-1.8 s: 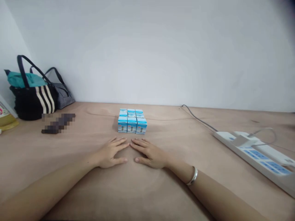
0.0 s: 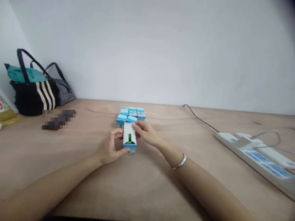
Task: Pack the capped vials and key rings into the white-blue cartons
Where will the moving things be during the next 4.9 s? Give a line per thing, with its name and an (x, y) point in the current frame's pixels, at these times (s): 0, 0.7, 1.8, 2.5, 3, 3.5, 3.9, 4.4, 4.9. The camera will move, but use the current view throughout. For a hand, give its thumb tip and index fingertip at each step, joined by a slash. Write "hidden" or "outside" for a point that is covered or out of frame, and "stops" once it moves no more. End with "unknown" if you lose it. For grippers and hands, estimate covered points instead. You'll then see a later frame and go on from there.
green-capped vial: hidden (129, 141) (133, 140) (144, 133) (152, 129) (148, 128) stops
left hand: (128, 149)/(123, 131) (127, 151)/(129, 134) (130, 145)/(133, 133) (131, 148)/(135, 141) (129, 148)/(133, 137) (126, 152)/(130, 135) (121, 147)/(127, 133) (123, 141)/(124, 133) (120, 139)/(125, 132)
right hand: (132, 125)/(132, 128) (133, 139)/(131, 137) (138, 142)/(138, 144) (135, 148)/(136, 148) (155, 125)/(155, 126) (150, 129)/(152, 120) (158, 128)/(160, 127) (134, 149)/(133, 141) (136, 147)/(135, 140)

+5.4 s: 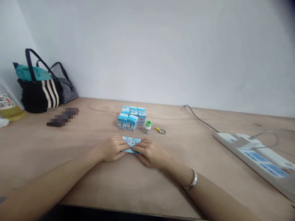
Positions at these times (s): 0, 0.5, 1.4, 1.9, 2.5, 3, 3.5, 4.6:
white-blue carton: (132, 145) (132, 149) (105, 126) (103, 125) stops
white-blue carton: (132, 123) (132, 123) (132, 123) (132, 122) (134, 142) (134, 144) (135, 145) (128, 140)
left hand: (126, 151)/(130, 149) (129, 145)/(131, 145) (102, 121)/(103, 118) (129, 153)/(133, 144) (131, 147)/(131, 131) (133, 149)/(135, 131) (134, 146)/(137, 130) (132, 145)/(134, 130)
right hand: (137, 152)/(131, 150) (139, 144)/(141, 146) (138, 143)/(137, 138) (131, 123)/(134, 116) (135, 143)/(134, 133) (142, 125)/(145, 123) (133, 145)/(132, 137) (137, 141)/(136, 141)

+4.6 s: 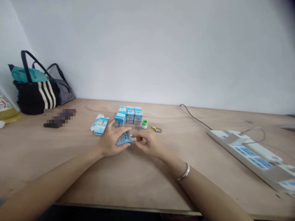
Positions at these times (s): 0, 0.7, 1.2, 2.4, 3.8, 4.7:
white-blue carton: (124, 139) (123, 141) (123, 143) (130, 143) (131, 142) (98, 113)
blue-capped vial: hidden (135, 140) (152, 127) (151, 125) stops
key ring with yellow tag: hidden (130, 148) (130, 148) (161, 129) stops
left hand: (128, 143)/(131, 129) (128, 145)/(132, 132) (127, 146)/(133, 134) (128, 153)/(133, 138) (125, 143)/(130, 141) (93, 116)/(92, 110)
right hand: (133, 139)/(133, 139) (141, 139)/(143, 142) (155, 125)/(156, 126) (158, 129)/(159, 125) (138, 145)/(131, 143) (138, 141)/(136, 130)

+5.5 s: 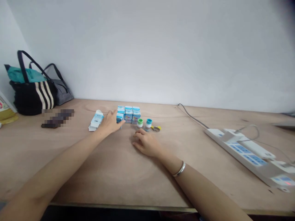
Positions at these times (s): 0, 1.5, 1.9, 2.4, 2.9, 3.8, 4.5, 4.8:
white-blue carton: (119, 120) (131, 143) (130, 144) (129, 144) (130, 144) (121, 146) stops
blue-capped vial: hidden hidden hidden (128, 140) (130, 139) (139, 141) (149, 131) (150, 130)
key ring with yellow tag: hidden hidden hidden hidden hidden (137, 147) (137, 147) (150, 145)
left hand: (122, 120)/(118, 110) (129, 150)/(133, 134) (129, 149)/(132, 131) (129, 147)/(126, 134) (127, 146)/(125, 138) (126, 147)/(127, 138) (125, 148)/(129, 131) (124, 144)/(123, 136)
right hand: (135, 143)/(134, 138) (137, 126)/(141, 125) (130, 141)/(129, 137) (134, 137)/(134, 136) (134, 137)/(131, 135) (144, 139)/(148, 139) (149, 135)/(151, 133) (156, 147)/(155, 146)

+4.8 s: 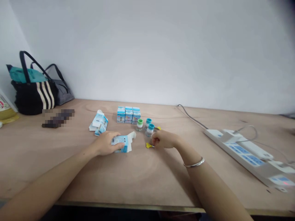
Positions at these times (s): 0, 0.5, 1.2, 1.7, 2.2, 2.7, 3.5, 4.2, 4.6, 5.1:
white-blue carton: (121, 144) (128, 143) (128, 140) (128, 140) (129, 145) (128, 141) (104, 127) (107, 128) stops
white-blue carton: (121, 116) (121, 116) (121, 116) (121, 116) (121, 116) (121, 116) (121, 116) (121, 116) (122, 116) (127, 131)
key ring with yellow tag: (150, 145) (158, 128) stops
left hand: (124, 144)/(123, 136) (125, 149)/(128, 136) (126, 145)/(125, 133) (121, 134)/(125, 131) (123, 149)/(129, 143) (124, 134)/(128, 131) (102, 119)/(102, 115) (119, 117)/(121, 110) (122, 120)/(120, 111) (127, 133)/(125, 123)
right hand: (156, 147)/(155, 146) (162, 131)/(163, 133) (139, 132)/(140, 130) (131, 144)/(127, 136) (131, 151)/(127, 146) (135, 135)/(133, 133) (134, 141)/(132, 129) (133, 146)/(130, 144) (133, 146)/(130, 143) (132, 138)/(135, 122)

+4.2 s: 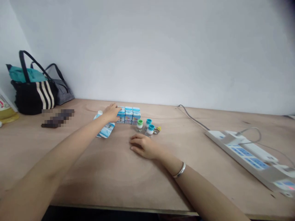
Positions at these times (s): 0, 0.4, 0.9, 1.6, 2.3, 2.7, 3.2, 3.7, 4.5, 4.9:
white-blue carton: (121, 117) (121, 116) (126, 132) (131, 145) (131, 147) (130, 148) (126, 146) (124, 149) (126, 143) (128, 146)
green-capped vial: hidden hidden hidden hidden hidden (130, 143) (137, 140) (143, 137) (141, 131) (141, 131)
key ring with yellow tag: hidden hidden hidden hidden hidden hidden hidden (143, 149) (141, 150) (155, 144)
left hand: (118, 117)/(121, 110) (121, 120)/(120, 111) (126, 134)/(124, 124) (130, 151)/(129, 134) (132, 151)/(132, 134) (129, 150)/(127, 134) (129, 148)/(131, 135) (127, 152)/(132, 138) (125, 145)/(133, 138) (127, 153)/(132, 138)
right hand: (132, 147)/(129, 144) (132, 147)/(130, 144) (131, 139)/(134, 122) (132, 128)/(132, 125) (129, 147)/(131, 140) (135, 136)/(139, 139) (134, 148)/(137, 151) (146, 135)/(148, 135) (144, 148)/(146, 146) (158, 147)/(162, 148)

